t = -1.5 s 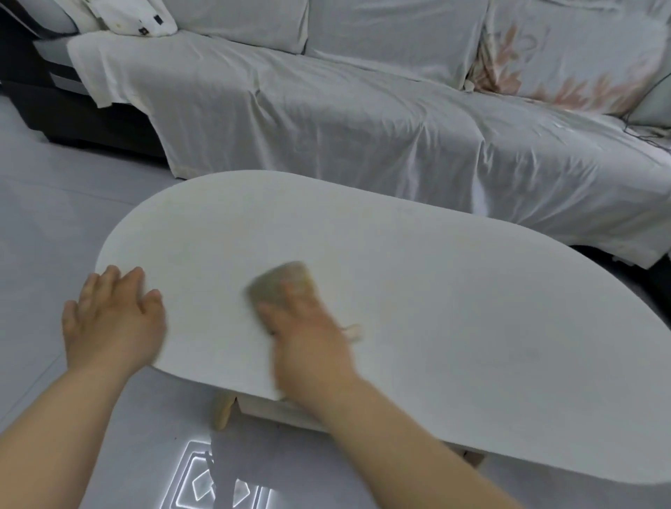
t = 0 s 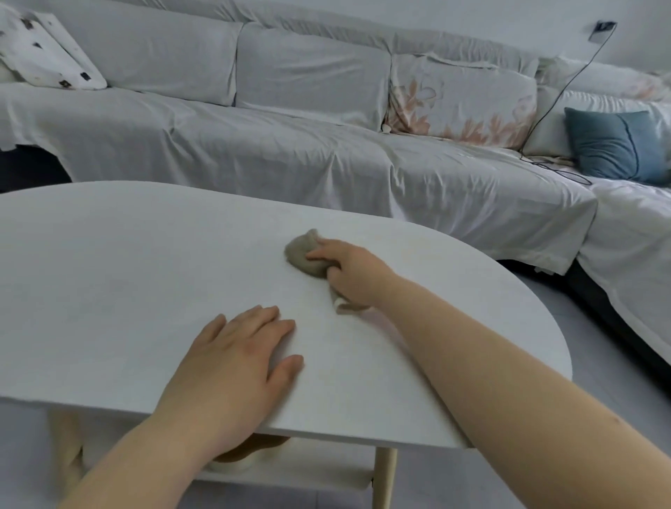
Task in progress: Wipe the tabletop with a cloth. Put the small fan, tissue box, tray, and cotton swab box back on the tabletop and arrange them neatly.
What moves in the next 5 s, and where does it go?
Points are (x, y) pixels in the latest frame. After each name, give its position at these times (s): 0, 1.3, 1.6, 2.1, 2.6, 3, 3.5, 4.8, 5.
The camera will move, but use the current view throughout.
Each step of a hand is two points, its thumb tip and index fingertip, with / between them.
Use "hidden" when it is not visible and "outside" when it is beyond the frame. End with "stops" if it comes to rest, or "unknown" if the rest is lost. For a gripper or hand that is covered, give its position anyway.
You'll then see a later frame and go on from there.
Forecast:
gray-green cloth: (315, 260) (509, 315) stops
beige bear-shaped fan: hidden hidden (212, 416) (212, 416) (221, 380) (228, 388) (207, 461) outside (53, 208)
dark green tissue pack: hidden (276, 419) (276, 419) (276, 419) (276, 391) (282, 392) (287, 436) (265, 269) (342, 253)
left hand: (301, 336)/(300, 292) (262, 379)/(269, 362) (130, 499)/(152, 491) (173, 473)/(182, 457) (247, 367)/(226, 357) (264, 385)/(229, 367) (256, 457)/(251, 446) (59, 262)/(16, 220) (129, 259)/(94, 221)
right hand: (331, 267)/(302, 249) (509, 386)/(483, 380) outside (317, 399)/(324, 424) (306, 366)/(304, 382) (312, 373)/(309, 384) (321, 420)/(312, 423) (301, 253)/(278, 269) (366, 235)/(352, 254)

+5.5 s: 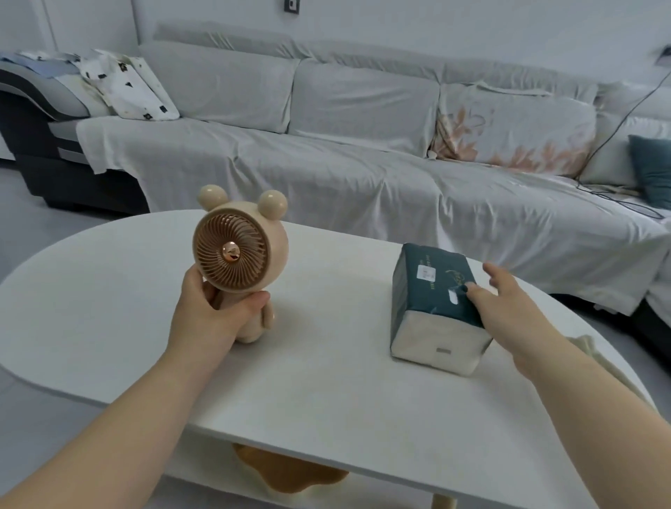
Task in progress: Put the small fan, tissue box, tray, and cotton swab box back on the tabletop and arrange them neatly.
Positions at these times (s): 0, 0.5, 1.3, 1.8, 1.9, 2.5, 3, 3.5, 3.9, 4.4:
beige bear-shaped fan: (242, 262) (248, 267) (233, 244) (99, 195) (103, 196) (101, 188) (113, 193) stops
dark green tissue pack: (438, 306) (430, 289) (415, 288) stops
left hand: (264, 297)/(235, 267) (267, 302)/(239, 268) (221, 291)/(224, 263) (115, 224)/(98, 213) (119, 225)/(97, 214) (132, 224)/(91, 213) (85, 316)/(81, 303) (195, 495)/(202, 485) (206, 434)/(195, 431) (245, 393)/(238, 403)
right hand: (463, 273)/(475, 256) (400, 289)/(419, 249) (280, 289)/(286, 268) (278, 289)/(283, 267) (279, 288)/(284, 267) (280, 289)/(285, 268) (281, 295)/(283, 284) (225, 482)/(213, 480) (292, 458)/(306, 419) (289, 469)/(303, 424)

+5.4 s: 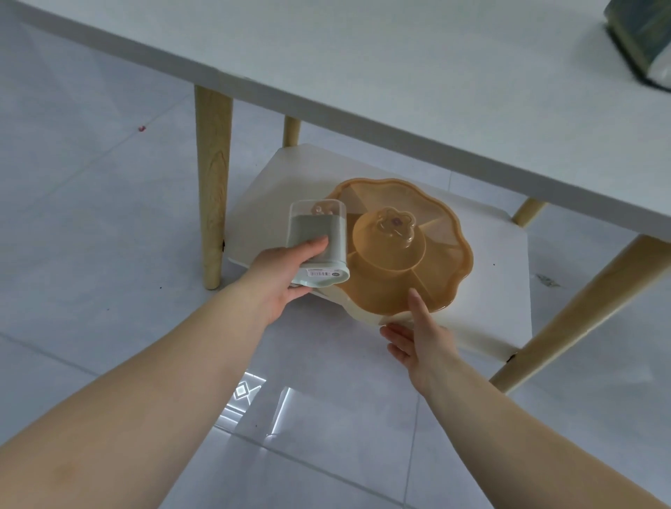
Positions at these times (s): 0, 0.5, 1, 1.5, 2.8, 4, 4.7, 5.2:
flower-shaped tray with amber lid: (393, 247) (392, 251) (383, 285) (116, 459) outside outside outside outside
clear cotton swab box: (318, 242) (327, 285) (217, 334) hidden hidden hidden outside outside
left hand: (327, 238)/(318, 244) (336, 283)/(333, 281) (239, 309)/(266, 299) outside outside outside outside outside
right hand: (406, 288)/(395, 313) (400, 296)/(395, 313) (420, 313)/(414, 334) (324, 356)/(304, 369) outside outside (345, 49)/(325, 42) (342, 24)/(322, 17)

